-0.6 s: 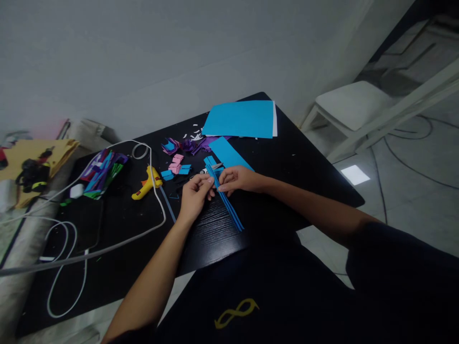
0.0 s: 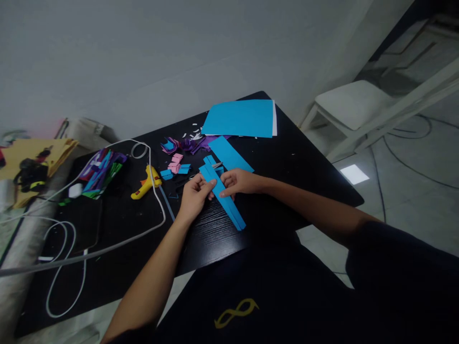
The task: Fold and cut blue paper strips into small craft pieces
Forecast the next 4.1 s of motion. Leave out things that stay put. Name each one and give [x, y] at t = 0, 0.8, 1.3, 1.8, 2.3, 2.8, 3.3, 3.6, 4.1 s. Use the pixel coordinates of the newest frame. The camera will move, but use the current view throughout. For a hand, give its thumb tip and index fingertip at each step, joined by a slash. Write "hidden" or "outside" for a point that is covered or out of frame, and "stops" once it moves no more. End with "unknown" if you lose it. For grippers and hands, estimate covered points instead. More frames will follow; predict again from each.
folded blue paper strip: [223, 196] [220, 181] [220, 181] [219, 180] [219, 187] [225, 200] [226, 206] [223, 207] [219, 185]
left hand: [219, 182]/[213, 186] [220, 181]/[216, 189] [218, 182]/[208, 174] [223, 189]/[217, 169] [213, 178]/[204, 167] [218, 181]/[214, 190] stops
right hand: [220, 199]/[222, 191] [218, 185]/[225, 178] [218, 186]/[222, 177] [219, 180]/[223, 167] [219, 188]/[221, 171] [216, 182]/[222, 184] [216, 190]/[224, 190] [217, 198]/[223, 193] [216, 187]/[223, 187]

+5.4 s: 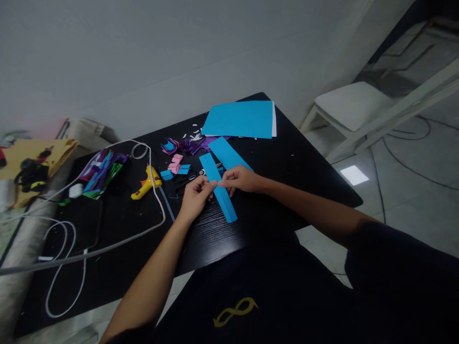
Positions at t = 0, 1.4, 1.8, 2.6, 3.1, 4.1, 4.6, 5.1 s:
folded blue paper strip: [218, 186] [209, 180] [209, 180] [202, 178] [200, 177] [217, 193] [218, 186] [211, 180]
left hand: [219, 182]/[214, 188] [208, 175]/[206, 183] [215, 178]/[212, 185] [210, 178]/[208, 187] [209, 176]/[207, 186] [203, 173]/[206, 179] [212, 177]/[210, 186] [207, 174]/[204, 188]
right hand: [215, 188]/[223, 189] [215, 192]/[219, 194] [216, 192]/[221, 194] [216, 194]/[221, 195] [215, 195]/[217, 195] [218, 199]/[223, 198] [216, 190]/[225, 190] [219, 197]/[221, 191]

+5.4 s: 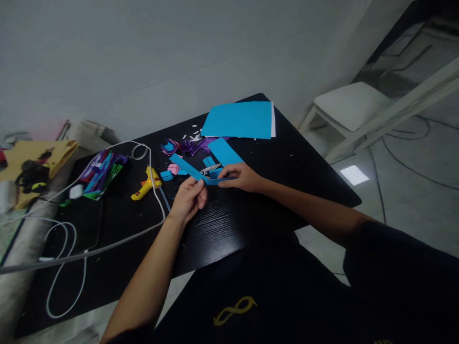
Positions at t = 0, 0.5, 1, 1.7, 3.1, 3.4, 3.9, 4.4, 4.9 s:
folded blue paper strip: [199, 177] [221, 175] [222, 179] [215, 172] [218, 176] [217, 176] [217, 177] [217, 176] [219, 195]
left hand: [204, 179]/[208, 182] [218, 185]/[218, 193] [224, 192]/[220, 198] [211, 177]/[202, 179] [214, 182]/[209, 193] [214, 183]/[209, 194] [214, 184]/[206, 197] [211, 181]/[207, 194] [217, 186]/[214, 187]
right hand: [218, 186]/[218, 181] [222, 166]/[220, 160] [224, 170]/[222, 160] [225, 161]/[225, 162] [222, 170]/[221, 167] [221, 171]/[220, 168] [220, 172]/[219, 169] [221, 169]/[220, 166] [218, 184]/[215, 181]

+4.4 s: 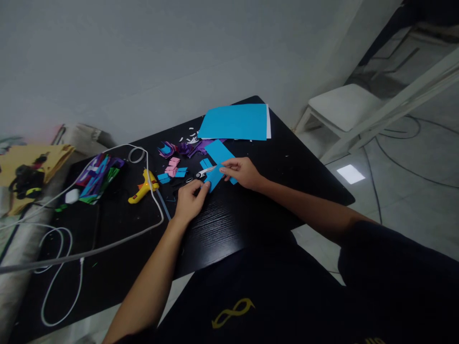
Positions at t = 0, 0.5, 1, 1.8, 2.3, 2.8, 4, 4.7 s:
folded blue paper strip: [214, 178] [217, 197] [218, 190] [220, 194] [220, 194] [220, 195] [214, 191] [205, 185]
left hand: [208, 183]/[205, 196] [214, 188]/[211, 189] [215, 185]/[211, 191] [214, 185]/[213, 179] [215, 186]/[213, 180] [214, 186]/[213, 179] [201, 179]/[203, 184] [191, 174]/[194, 181]
right hand: [218, 171]/[217, 168] [215, 186]/[212, 183] [215, 183]/[221, 181] [214, 185]/[219, 184] [214, 184]/[219, 185] [214, 185]/[219, 186] [215, 191]/[220, 191] [214, 190]/[218, 188]

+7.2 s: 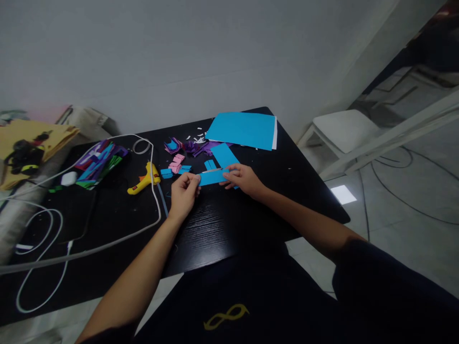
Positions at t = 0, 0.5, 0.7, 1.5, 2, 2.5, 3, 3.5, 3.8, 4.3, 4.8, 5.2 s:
folded blue paper strip: [213, 177] [222, 190] [221, 193] [219, 201] [220, 211] [217, 206] [224, 211] [227, 212] [226, 213] [227, 212] [227, 212] [224, 206]
left hand: [201, 175]/[199, 183] [220, 198]/[214, 202] [221, 194]/[212, 202] [218, 192]/[212, 198] [218, 194]/[215, 199] [213, 190]/[210, 195] [217, 194]/[215, 198] [213, 196]/[213, 198] [215, 197]/[215, 199] [214, 197]/[215, 199] [213, 196]/[213, 200] [210, 189]/[210, 192]
right hand: [221, 175]/[225, 172] [221, 176]/[224, 176] [220, 178]/[222, 178] [218, 183]/[220, 183] [217, 193]/[220, 193] [220, 188]/[222, 188] [218, 195]/[220, 194] [220, 195]/[222, 194] [219, 197]/[220, 196] [220, 196]/[221, 195] [220, 196]/[221, 195] [220, 189]/[222, 189]

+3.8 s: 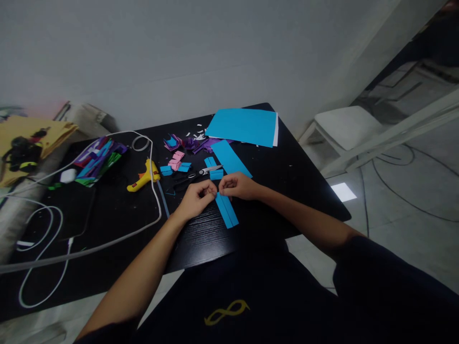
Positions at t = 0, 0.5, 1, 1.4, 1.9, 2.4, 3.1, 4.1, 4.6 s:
folded blue paper strip: [227, 210] [227, 209] [227, 209] [224, 204] [209, 206] [214, 198] [215, 199] stops

